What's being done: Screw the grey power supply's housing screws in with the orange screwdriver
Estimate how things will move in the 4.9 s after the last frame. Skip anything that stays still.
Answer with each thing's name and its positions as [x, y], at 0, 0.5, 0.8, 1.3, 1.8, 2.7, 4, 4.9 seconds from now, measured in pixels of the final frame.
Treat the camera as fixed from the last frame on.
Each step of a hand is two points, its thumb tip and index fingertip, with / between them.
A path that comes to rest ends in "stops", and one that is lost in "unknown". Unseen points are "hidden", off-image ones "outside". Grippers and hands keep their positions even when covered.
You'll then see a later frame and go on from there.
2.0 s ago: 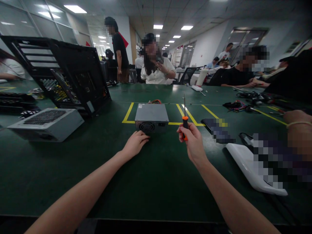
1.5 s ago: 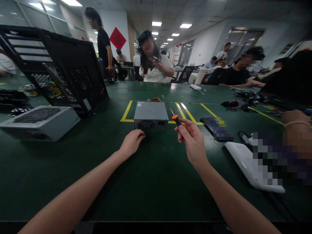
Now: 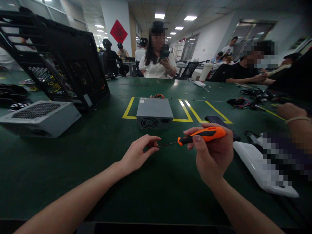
orange and black screwdriver: [194, 137] [192, 138] [191, 138] [193, 139] [196, 141] [197, 145] [156, 158] [158, 162]
small silver screw: hidden hidden hidden [153, 138] [153, 138] [154, 140] [140, 129] [146, 132]
left hand: [156, 149]/[160, 140] [154, 147]/[160, 138] [154, 144]/[158, 136] [151, 139]/[152, 130] [151, 138]/[152, 131] [152, 139]/[154, 132] [142, 127]/[141, 123] [145, 130]/[148, 132]
right hand: [193, 136]/[204, 127] [191, 138]/[203, 129] [190, 138]/[203, 129] [192, 139]/[209, 130] [195, 141]/[214, 132] [192, 146]/[214, 135] [153, 153]/[152, 156] [153, 154]/[152, 159]

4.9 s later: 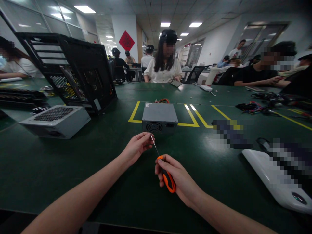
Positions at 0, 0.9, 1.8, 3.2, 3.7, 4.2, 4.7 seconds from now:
orange and black screwdriver: [163, 167] [173, 153] [171, 151] [173, 149] [172, 150] [168, 154] [167, 154]
left hand: [151, 134]/[153, 136] [150, 134]/[154, 136] [150, 135]/[155, 136] [147, 130]/[150, 122] [147, 131]/[152, 120] [143, 133]/[148, 122] [149, 137]/[154, 123]
right hand: [158, 159]/[157, 164] [171, 145]/[167, 148] [167, 146]/[169, 148] [169, 144]/[170, 147] [170, 146]/[170, 148] [166, 150]/[165, 151] [167, 149]/[163, 151]

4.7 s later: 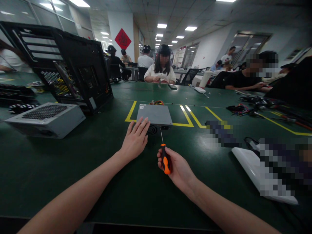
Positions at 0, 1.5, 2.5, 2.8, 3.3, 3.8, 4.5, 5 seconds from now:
orange and black screwdriver: [164, 153] [166, 152] [173, 149] [166, 156] [165, 156] [165, 157] [167, 156] [167, 155]
left hand: [146, 136]/[152, 123] [151, 139]/[157, 128] [160, 143]/[161, 144] [155, 127]/[156, 126] [154, 125]/[154, 121] [153, 125]/[155, 123] [154, 127]/[158, 128] [153, 129]/[156, 130]
right hand: [164, 148]/[161, 149] [165, 147]/[162, 150] [171, 144]/[171, 148] [164, 151]/[164, 156] [162, 151]/[161, 157] [165, 149]/[157, 153] [167, 149]/[161, 155] [166, 148]/[161, 152]

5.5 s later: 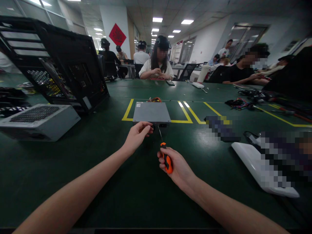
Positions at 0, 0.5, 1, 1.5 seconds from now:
left hand: [150, 127]/[152, 126] [149, 132]/[154, 122] stops

